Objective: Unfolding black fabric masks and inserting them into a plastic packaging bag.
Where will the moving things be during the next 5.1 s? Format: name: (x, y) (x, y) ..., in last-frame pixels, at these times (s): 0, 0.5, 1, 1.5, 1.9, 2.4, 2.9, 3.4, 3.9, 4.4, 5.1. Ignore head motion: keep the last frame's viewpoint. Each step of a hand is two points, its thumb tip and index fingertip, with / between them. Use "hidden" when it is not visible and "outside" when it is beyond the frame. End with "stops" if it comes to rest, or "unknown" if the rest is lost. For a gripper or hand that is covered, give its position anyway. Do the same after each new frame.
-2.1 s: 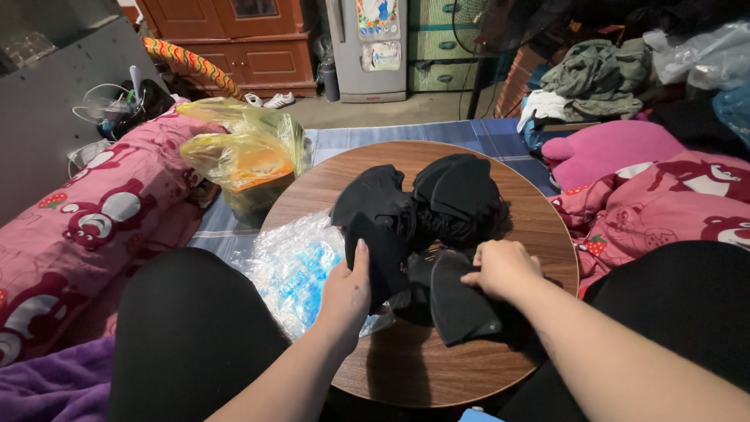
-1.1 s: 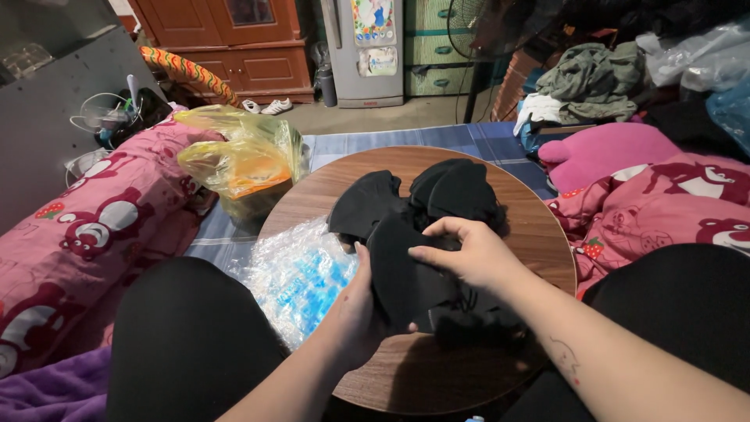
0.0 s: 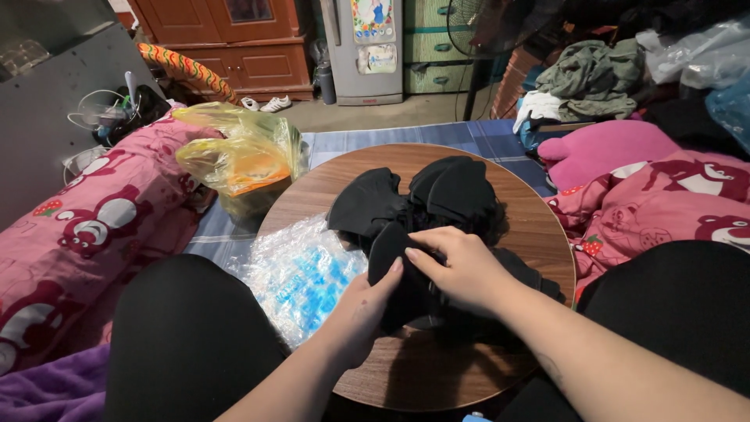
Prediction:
stack of black masks: (396, 279) (377, 254) (364, 253) (366, 259) (368, 264) (376, 266) (374, 271) (386, 278) (391, 281) (394, 280) (369, 258)
black fabric mask: hidden (466, 309) (463, 305) (461, 305) (461, 296) (450, 214) (412, 266) (407, 274) (407, 273) (402, 275) hidden
left hand: (403, 257)/(420, 270) (369, 245)/(388, 253) (349, 247)/(363, 257) (355, 253)/(374, 268) (357, 254)/(376, 268) (367, 254)/(382, 270) (360, 239)/(409, 248) (401, 255)/(416, 268) (403, 259)/(416, 275) (400, 259)/(416, 284) (358, 247)/(376, 273)
right hand: (411, 255)/(408, 238) (430, 261)/(425, 238) (449, 288)/(465, 262) (457, 302)/(473, 272) (466, 274)/(476, 265) (472, 200)/(479, 198) (422, 237)/(423, 233) (414, 247)/(414, 242) (415, 242)/(414, 235) (412, 253)/(405, 244) (437, 261)/(450, 256)

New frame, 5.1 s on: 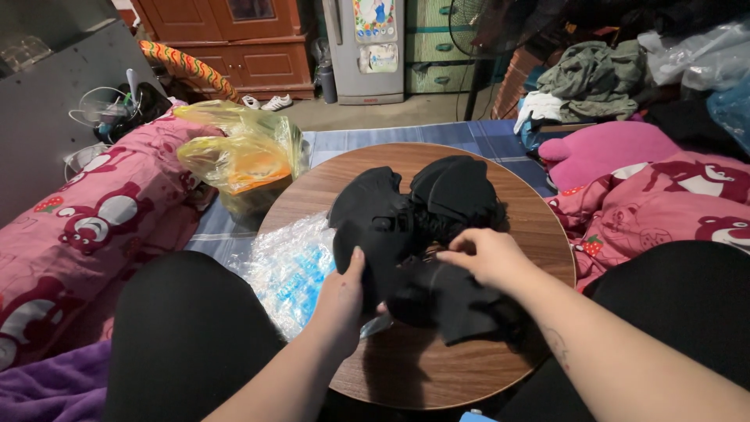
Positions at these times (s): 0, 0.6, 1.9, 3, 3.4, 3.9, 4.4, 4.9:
stack of black masks: (370, 256) (376, 265) (371, 258) (391, 277) (398, 279) (381, 256) (369, 258) (380, 265)
black fabric mask: (469, 305) (465, 304) (425, 253) (410, 270) (405, 274) hidden hidden hidden
left hand: (360, 245)/(377, 271) (365, 252)/(383, 274) (381, 246)/(398, 266) (407, 258)/(422, 272) (413, 261)/(422, 273) (376, 241)/(394, 261) (359, 242)/(381, 265) (371, 249)/(389, 276)
right hand: (438, 260)/(451, 255) (453, 300)/(472, 271) (435, 226)/(439, 224) (413, 250)/(424, 244) (414, 255)/(409, 244) (441, 269)/(431, 246) (455, 300)/(467, 263) (465, 297)/(477, 271)

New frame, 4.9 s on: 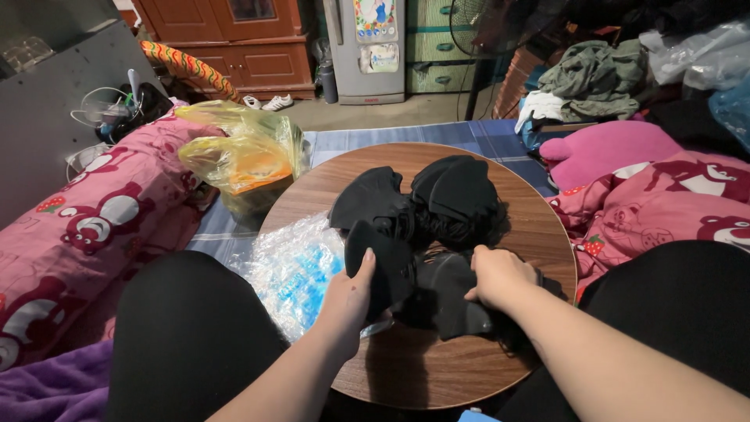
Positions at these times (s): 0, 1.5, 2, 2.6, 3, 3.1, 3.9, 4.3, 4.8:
stack of black masks: (381, 265) (377, 277) (390, 277) (399, 274) (398, 269) (397, 262) (375, 252) (379, 256) (374, 259)
black fabric mask: (464, 300) (402, 263) (408, 268) (404, 269) (401, 266) (401, 260) hidden hidden hidden
black fabric mask: hidden hidden hidden hidden hidden hidden (465, 301) (462, 297) (452, 255)
left hand: (372, 249)/(389, 276) (347, 237)/(396, 243) (374, 234)/(416, 245) (409, 260)/(420, 271) (407, 260)/(419, 279) (404, 259)/(413, 281) (368, 245)/(383, 262) stops
right hand: (466, 297)/(478, 270) (413, 249)/(410, 232) (410, 252)/(409, 239) (413, 248)/(407, 230) (410, 259)/(413, 226) (415, 262)/(421, 236) (450, 295)/(487, 265) (459, 301)/(485, 275) (461, 239)/(473, 234)

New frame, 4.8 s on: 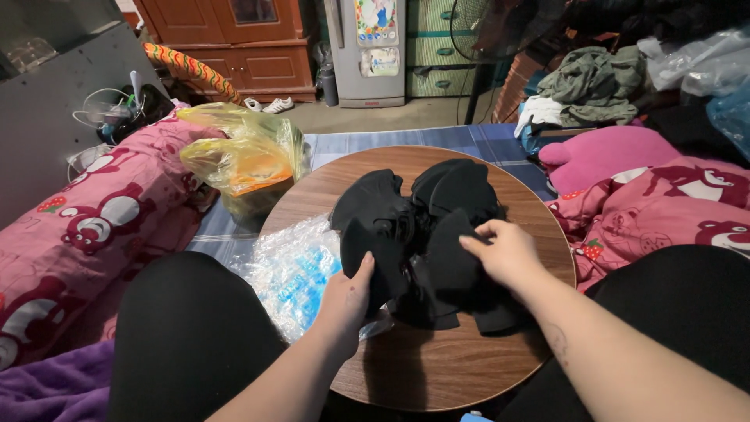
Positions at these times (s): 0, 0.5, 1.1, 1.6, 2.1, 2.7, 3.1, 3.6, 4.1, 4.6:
stack of black masks: (375, 260) (374, 258) (383, 279) (399, 279) (403, 284) (403, 287) (377, 251) (371, 256) (378, 261) (381, 264)
black fabric mask: (452, 258) (427, 237) (411, 268) (411, 275) (407, 280) (405, 284) hidden hidden hidden hidden
left hand: (370, 252)/(385, 269) (386, 248)/(403, 278) (362, 236)/(419, 250) (409, 262)/(420, 278) (415, 270)/(418, 279) (409, 266)/(415, 298) (368, 234)/(387, 253) (356, 237)/(380, 260) (363, 241)/(382, 268) (369, 244)/(386, 272)
right hand: (461, 242)/(474, 236) (445, 223)/(445, 216) (416, 249)/(412, 237) (415, 251)/(412, 238) (405, 258)/(398, 216) (401, 266)/(392, 237) (432, 268)/(430, 245) (456, 297)/(478, 259) (464, 304)/(486, 265) (461, 277)/(474, 274)

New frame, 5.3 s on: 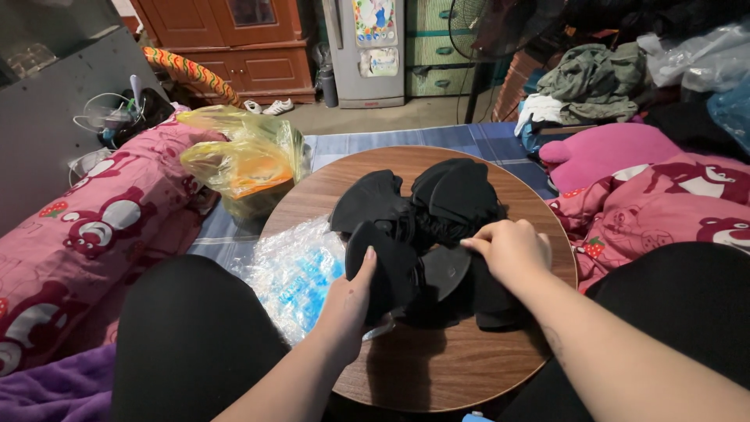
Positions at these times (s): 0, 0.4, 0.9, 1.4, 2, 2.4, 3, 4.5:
stack of black masks: (384, 267) (385, 269) (385, 270) (369, 264) (370, 266) (367, 267) (376, 280) (409, 292)
black fabric mask: (492, 281) (474, 246) (462, 208) (435, 260) (475, 259) (429, 234) (404, 266) (412, 289)
left hand: (374, 247)/(390, 270) (374, 246)/(382, 273) (374, 250)/(390, 278) (357, 243)/(378, 270) (355, 244)/(366, 271) (365, 245)/(383, 271) (344, 238)/(409, 249) (415, 272)/(409, 305)
right hand: (461, 241)/(473, 243) (485, 206)/(491, 224) (500, 178)/(495, 200) (459, 200)/(448, 213) (457, 248)/(460, 230) (440, 227)/(438, 226) (410, 254)/(407, 230) (397, 266)/(387, 246)

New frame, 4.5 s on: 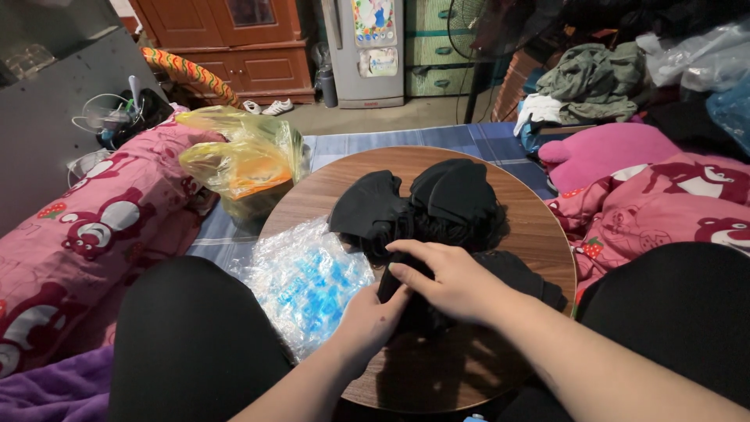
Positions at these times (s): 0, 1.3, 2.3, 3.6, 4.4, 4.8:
stack of black masks: (408, 293) (353, 256) (371, 268) (376, 282) (391, 282) (393, 282)
black fabric mask: hidden (422, 291) (410, 271) (406, 266) (408, 277) (409, 277)
left hand: (413, 273)/(408, 306) (335, 238)/(358, 267) (367, 242)/(382, 288) (347, 241)/(411, 260) (403, 260)/(418, 281) (408, 264)/(417, 282)
right hand: (396, 268)/(386, 247) (455, 300)/(426, 284) (412, 245)/(414, 250) (414, 243)/(420, 243) (410, 254)/(414, 248) (409, 257)/(416, 249)

